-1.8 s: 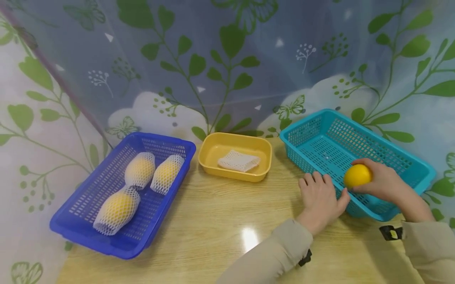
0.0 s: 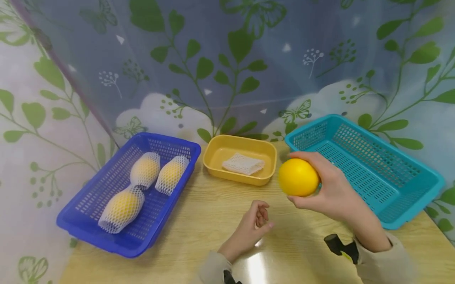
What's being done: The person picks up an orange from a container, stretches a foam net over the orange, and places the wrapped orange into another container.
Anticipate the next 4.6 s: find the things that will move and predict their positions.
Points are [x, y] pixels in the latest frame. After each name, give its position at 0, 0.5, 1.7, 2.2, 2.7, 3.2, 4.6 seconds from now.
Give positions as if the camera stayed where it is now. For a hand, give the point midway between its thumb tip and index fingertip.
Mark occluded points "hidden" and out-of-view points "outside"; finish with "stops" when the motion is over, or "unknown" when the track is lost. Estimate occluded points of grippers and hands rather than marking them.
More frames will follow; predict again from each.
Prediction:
orange: [298, 177] [273, 191] [258, 211] [256, 211] [255, 211] [254, 214] [256, 210]
left hand: [270, 210] [262, 211] [258, 204] [259, 205] [258, 204] [260, 206] [257, 202]
right hand: [288, 174] [267, 188] [249, 210] [256, 206] [258, 200] [258, 199] [260, 204]

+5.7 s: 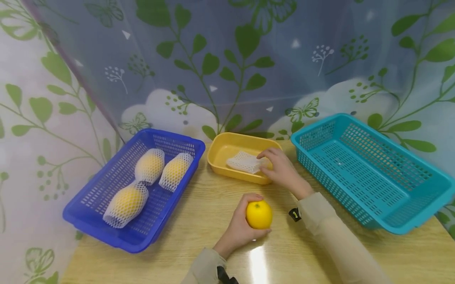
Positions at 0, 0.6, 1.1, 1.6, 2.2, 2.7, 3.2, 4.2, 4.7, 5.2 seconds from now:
white foam net sleeve: [245, 163] [247, 164] [255, 163] [261, 166] [270, 165] [265, 175] [255, 190] [263, 213] [267, 219] [259, 224]
left hand: [265, 211] [267, 211] [267, 210] [268, 212] [269, 214] [263, 207] [244, 183] [250, 195] [257, 200] [254, 203]
right hand: [258, 162] [259, 159] [269, 153] [276, 156] [280, 162] [275, 170] [264, 184] [253, 188] [252, 193] [259, 197]

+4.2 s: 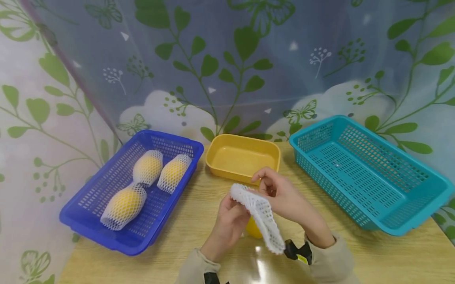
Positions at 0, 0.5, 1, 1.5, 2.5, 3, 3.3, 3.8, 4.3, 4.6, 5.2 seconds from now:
orange: [255, 226] [255, 226] [255, 226] [255, 226] [255, 226] [262, 221] stops
white foam net sleeve: [261, 215] [265, 221] [257, 226] [264, 227] [259, 216] [258, 219] stops
left hand: [248, 197] [255, 202] [252, 205] [251, 209] [241, 197] [242, 199] [244, 202] [245, 206] [242, 203] [241, 202] [248, 203]
right hand: [251, 190] [250, 195] [257, 199] [260, 197] [265, 194] [263, 197] stops

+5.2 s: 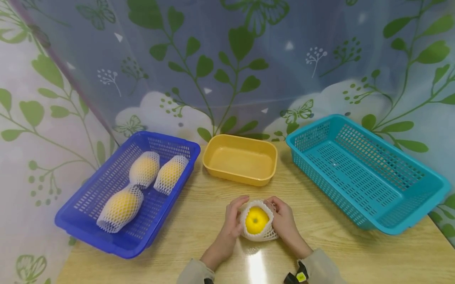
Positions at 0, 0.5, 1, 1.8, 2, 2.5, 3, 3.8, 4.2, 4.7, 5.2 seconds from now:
orange: [256, 221] [257, 220] [252, 216] [245, 211] [246, 212] [239, 210] [243, 218] [243, 215] [243, 217] [247, 210] [249, 204]
white foam net sleeve: [257, 221] [258, 221] [253, 218] [247, 214] [248, 214] [242, 213] [247, 221] [243, 220] [244, 221] [249, 212] [250, 206]
left hand: [245, 204] [258, 217] [254, 213] [249, 209] [250, 210] [243, 208] [243, 208] [235, 200] [230, 204] [240, 202] [236, 200]
right hand: [262, 200] [263, 201] [256, 202] [254, 200] [255, 200] [257, 202] [254, 203] [252, 206] [253, 205] [258, 198] [263, 195]

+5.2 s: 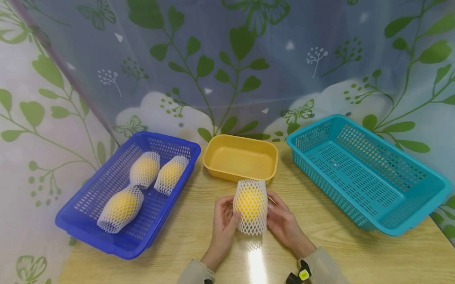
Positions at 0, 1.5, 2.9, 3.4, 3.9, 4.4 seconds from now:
orange: [250, 204] [250, 204] [242, 209] [240, 209] [186, 202] [130, 202]
white foam net sleeve: [251, 207] [251, 206] [243, 210] [241, 211] [188, 205] [132, 203]
left hand: [236, 201] [236, 201] [244, 204] [240, 203] [190, 197] [141, 198]
right hand: [263, 195] [262, 195] [256, 203] [260, 194] [230, 187] [191, 193]

